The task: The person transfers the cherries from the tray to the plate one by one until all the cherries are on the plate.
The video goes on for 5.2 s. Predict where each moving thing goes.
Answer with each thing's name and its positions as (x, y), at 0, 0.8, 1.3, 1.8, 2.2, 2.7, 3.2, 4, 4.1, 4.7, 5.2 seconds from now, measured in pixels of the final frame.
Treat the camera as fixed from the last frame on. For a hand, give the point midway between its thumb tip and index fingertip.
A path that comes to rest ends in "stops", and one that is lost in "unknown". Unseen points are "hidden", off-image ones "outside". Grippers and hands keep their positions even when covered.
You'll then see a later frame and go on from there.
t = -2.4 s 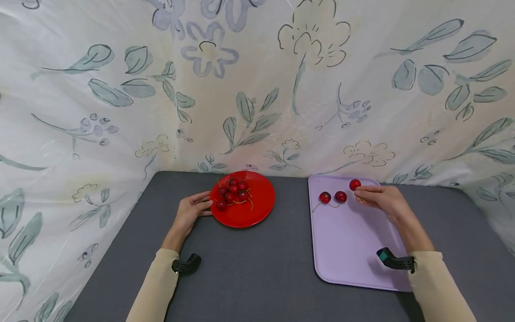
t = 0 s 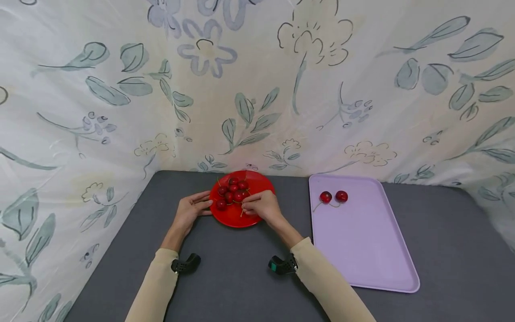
red cherry with stem: (341, 196) (341, 196) (341, 196) (341, 196) (341, 196) (341, 196) (341, 193) (332, 173) (328, 172) (296, 170) (263, 183)
right hand: (243, 203) (244, 201) (266, 188) (308, 185) (335, 190) (346, 209) (347, 205) (341, 180) (336, 179) (306, 176) (271, 188)

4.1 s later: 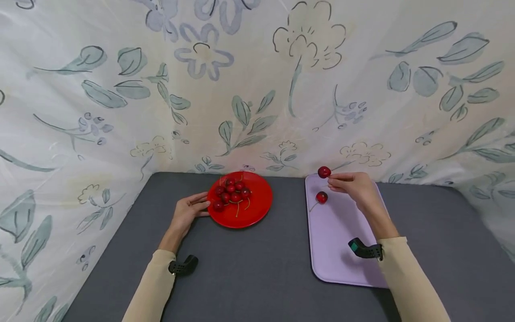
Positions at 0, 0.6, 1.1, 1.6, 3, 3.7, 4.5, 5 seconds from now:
red cherry with stem: (323, 172) (293, 170) (261, 183) (245, 193) (232, 207) stops
right hand: (332, 179) (302, 176) (269, 188) (245, 202) (248, 203) (304, 191) (327, 203) (324, 203)

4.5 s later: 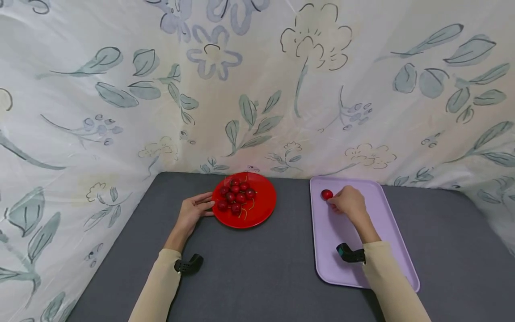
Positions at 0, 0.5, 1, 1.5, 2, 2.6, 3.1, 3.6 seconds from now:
red cherry with stem: (327, 194) (321, 196) (303, 193) (271, 192) (250, 199) stops
right hand: (332, 205) (328, 205) (311, 202) (278, 200) (256, 206) (256, 210) (255, 208) (262, 205)

